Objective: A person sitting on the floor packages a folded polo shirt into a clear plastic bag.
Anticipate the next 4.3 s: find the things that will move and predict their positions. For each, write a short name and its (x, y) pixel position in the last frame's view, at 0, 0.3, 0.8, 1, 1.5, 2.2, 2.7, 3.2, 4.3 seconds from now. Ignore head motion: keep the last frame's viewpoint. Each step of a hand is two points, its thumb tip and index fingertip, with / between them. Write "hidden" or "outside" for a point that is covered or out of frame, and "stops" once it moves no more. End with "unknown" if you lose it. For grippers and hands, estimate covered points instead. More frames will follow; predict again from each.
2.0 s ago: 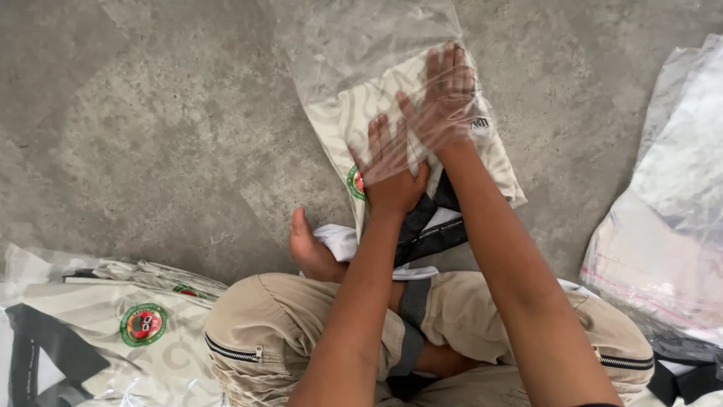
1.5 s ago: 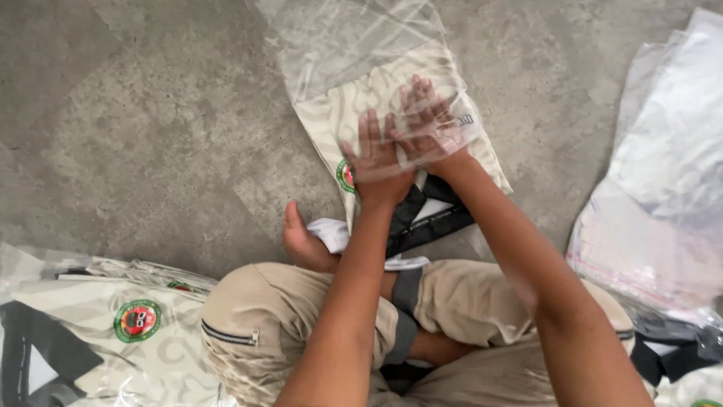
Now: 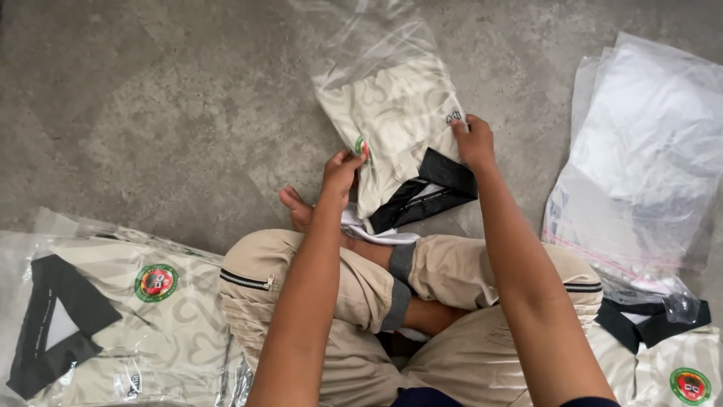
folded cream polo shirt with dark collar: (398, 141) (414, 150) (417, 158) (420, 159) (419, 166) (419, 157) (419, 160) (415, 145) (409, 123)
clear plastic bag: (378, 70) (414, 75) (424, 88) (428, 88) (417, 107) stops
left hand: (368, 153)/(357, 147) (362, 152)/(350, 146) (362, 156)/(355, 155) (357, 158)/(354, 155) (398, 184)/(399, 159) (406, 208)/(402, 195) (393, 175)/(391, 160) (421, 185)/(417, 164) (391, 138)/(382, 119)
right hand: (456, 118)/(461, 117) (468, 153)/(472, 153) (472, 177)/(480, 182) (470, 180)/(477, 180) (408, 211)/(417, 190) (424, 189)/(430, 188) (401, 217)/(413, 179) (398, 206)/(411, 169) (469, 145)/(485, 130)

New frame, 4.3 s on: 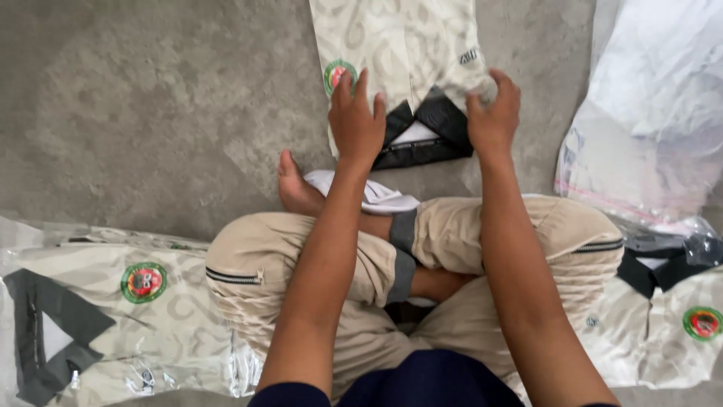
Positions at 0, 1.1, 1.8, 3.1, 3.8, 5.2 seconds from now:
folded cream polo shirt with dark collar: (399, 70) (388, 89) (387, 98) (400, 101) (407, 94) (404, 44)
clear plastic bag: (393, 34) (398, 51) (407, 32) (418, 36) (415, 44) (400, 13)
left hand: (379, 92)/(367, 69) (428, 140)/(428, 120) (457, 135)/(458, 122) (417, 118)/(412, 97) (331, 122)/(322, 104) (334, 101)/(320, 92)
right hand: (471, 90)/(490, 69) (442, 138)/(449, 123) (445, 135)/(445, 126) (445, 130)/(460, 117) (388, 179)/(383, 158) (417, 119)/(416, 108)

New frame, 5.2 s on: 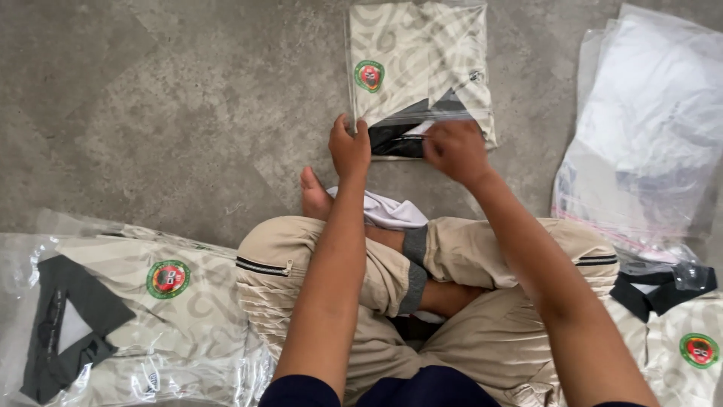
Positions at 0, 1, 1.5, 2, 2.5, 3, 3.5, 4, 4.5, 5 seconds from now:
folded cream polo shirt with dark collar: (420, 79) (428, 120) (416, 126) (403, 121) (410, 119) (418, 123) (420, 120) (421, 122) (414, 102) (409, 84)
clear plastic bag: (418, 54) (423, 74) (412, 83) (403, 83) (417, 74) (413, 72) (417, 82) (417, 87) (411, 82) (405, 78)
left hand: (357, 122)/(344, 116) (375, 151)/(362, 145) (392, 150)/(382, 128) (471, 156)/(468, 149) (486, 159)/(487, 155) (343, 145)/(327, 141) (349, 152)/(348, 147) (361, 159)/(354, 156) stops
right hand: (428, 143)/(428, 133) (487, 150)/(473, 157) (458, 161)/(467, 163) (459, 173)/(472, 171) (448, 162)/(474, 169) (422, 175)/(427, 160) (394, 194)/(406, 169) (385, 193)/(402, 160) (385, 175)/(398, 140) (392, 155)/(397, 120)

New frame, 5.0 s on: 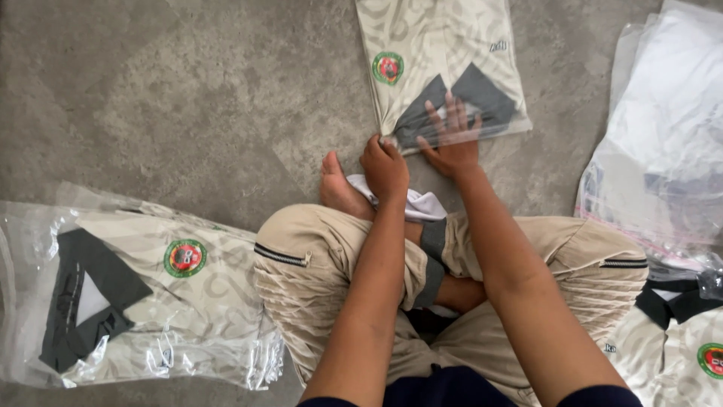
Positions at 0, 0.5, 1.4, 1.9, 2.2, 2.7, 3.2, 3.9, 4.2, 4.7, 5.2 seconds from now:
folded cream polo shirt with dark collar: (443, 66) (445, 66) (447, 50) (436, 43) (444, 70) (457, 108) (464, 43) (468, 77) (469, 84) (454, 101) (476, 103)
clear plastic bag: (441, 59) (444, 64) (447, 53) (436, 43) (444, 70) (458, 99) (461, 70) (463, 96) (465, 96) (453, 104) (476, 106)
left hand: (383, 141)/(378, 138) (388, 150)/(383, 136) (412, 147)/(406, 118) (382, 130)/(374, 125) (383, 141)/(383, 143) (395, 171)/(393, 175) (393, 154)/(390, 152) (402, 143)/(378, 137) (420, 156)/(417, 116) (439, 154)/(453, 130) (419, 117)/(433, 110)
right hand: (419, 140)/(427, 104) (422, 136)/(434, 96) (441, 162)/(443, 123) (523, 110)/(526, 105) (508, 143)/(513, 145) (494, 193)/(500, 189) (510, 161)/(513, 154) (511, 146)/(521, 147) (506, 141)/(505, 137) (511, 135)/(485, 152) (552, 129)/(515, 124)

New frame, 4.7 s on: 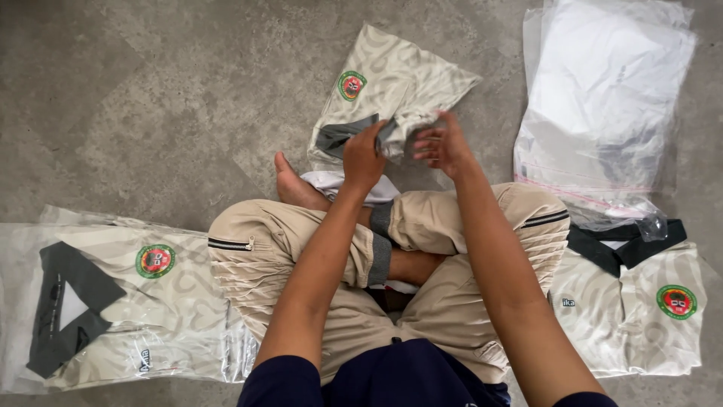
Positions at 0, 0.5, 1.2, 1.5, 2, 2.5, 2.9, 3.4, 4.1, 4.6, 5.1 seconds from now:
folded cream polo shirt with dark collar: (384, 96) (404, 95) (395, 89) (386, 103) (383, 78) (382, 80) (379, 81) (379, 79) (385, 78) (383, 75) (385, 92)
clear plastic bag: (384, 98) (404, 98) (394, 99) (385, 111) (385, 91) (383, 89) (381, 90) (381, 89) (385, 81) (384, 76) (385, 92)
left hand: (378, 144)/(386, 120) (347, 111)/(362, 104) (372, 154)/(359, 166) (315, 115)/(309, 120) (335, 127)/(320, 138) (337, 134)/(321, 120) (332, 172)/(341, 164) (330, 172)/(342, 166) (370, 165)/(365, 158) (333, 122)/(336, 127) (326, 129)/(329, 134)
right hand: (435, 117)/(420, 137) (472, 107)/(447, 110) (440, 134)/(450, 136) (435, 148)/(446, 154) (448, 130)/(451, 133) (461, 129)/(456, 120) (439, 156)/(449, 126) (449, 128)/(451, 126) (465, 116)/(468, 116) (466, 110)/(461, 117) (452, 119)/(456, 135)

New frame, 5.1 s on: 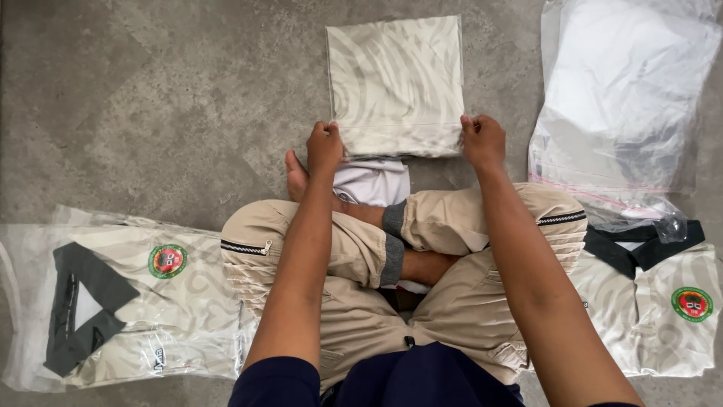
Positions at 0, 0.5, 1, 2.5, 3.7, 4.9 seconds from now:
left hand: (335, 127)/(338, 131) (357, 113)/(349, 114) (375, 138)/(371, 134) (352, 130)/(339, 133) (398, 156)/(382, 130) (413, 128)/(410, 115)
right hand: (465, 116)/(468, 132) (458, 121)/(466, 136) (415, 137)/(419, 123) (436, 124)/(451, 120) (438, 128)/(454, 118) (441, 125)/(421, 150)

